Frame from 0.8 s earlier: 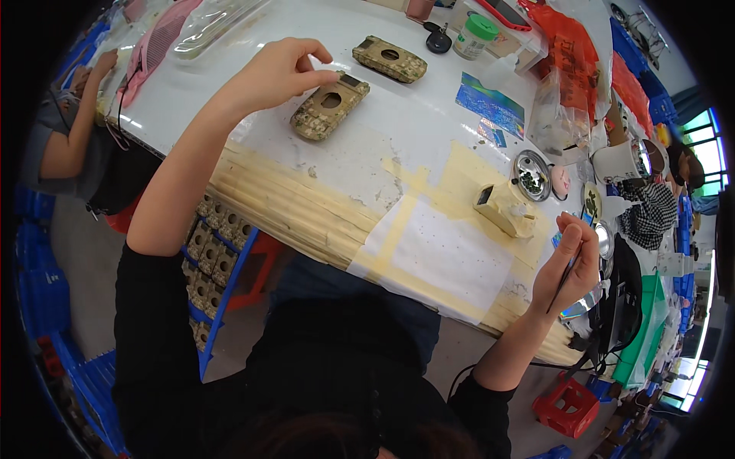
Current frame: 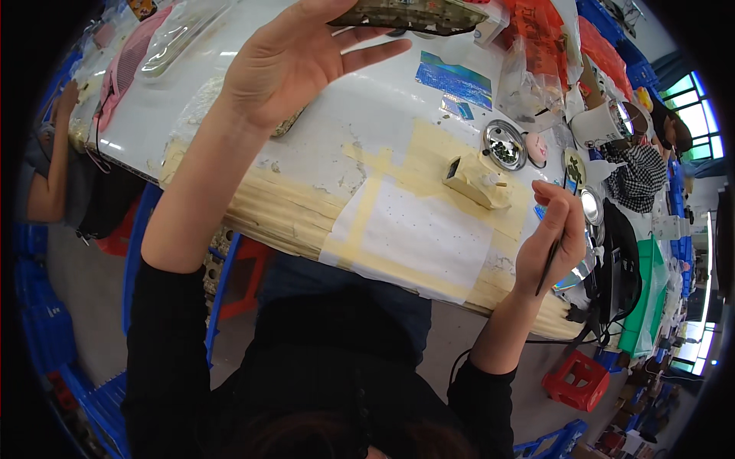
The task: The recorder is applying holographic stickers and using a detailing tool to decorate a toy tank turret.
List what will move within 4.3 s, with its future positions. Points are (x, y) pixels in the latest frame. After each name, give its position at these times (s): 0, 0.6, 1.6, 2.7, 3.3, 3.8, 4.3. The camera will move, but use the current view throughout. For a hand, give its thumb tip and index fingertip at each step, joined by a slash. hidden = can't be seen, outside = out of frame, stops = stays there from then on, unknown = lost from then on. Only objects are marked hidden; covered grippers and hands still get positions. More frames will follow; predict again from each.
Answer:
camouflage toy tank hull: (408, 14) (417, 159) (421, 174) (386, 135) (377, 136) stops
black tweezers: (554, 243) (519, 225) (506, 218) (515, 220) (492, 263) (496, 246) (493, 244)
small wooden applicator stick: (501, 185) hidden (467, 187) hidden (499, 184) stops
left hand: outside (377, 112)/(422, 122) (388, 127)/(427, 128) (326, 101)/(394, 100) (306, 102)/(380, 98) stops
right hand: (549, 191)/(541, 187) (499, 186)/(508, 179) (462, 185)/(477, 181) (496, 180)/(512, 175) (464, 255)/(477, 234) (470, 229)/(474, 229) (464, 229)/(470, 230)

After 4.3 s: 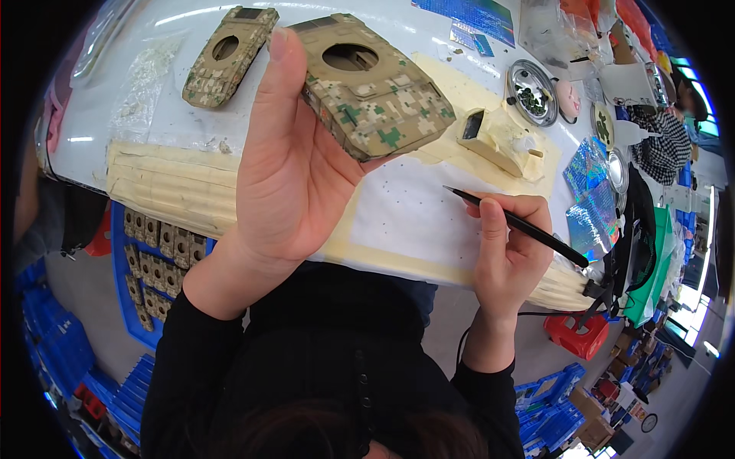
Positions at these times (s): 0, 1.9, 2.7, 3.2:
camouflage toy tank hull: (367, 86) hidden (376, 91) (401, 118)
black tweezers: (519, 224) (519, 223) (527, 223) (592, 226)
right hand: (484, 202)/(491, 201) (485, 203)/(491, 201) (496, 204)/(499, 205) (572, 207)/(567, 185)

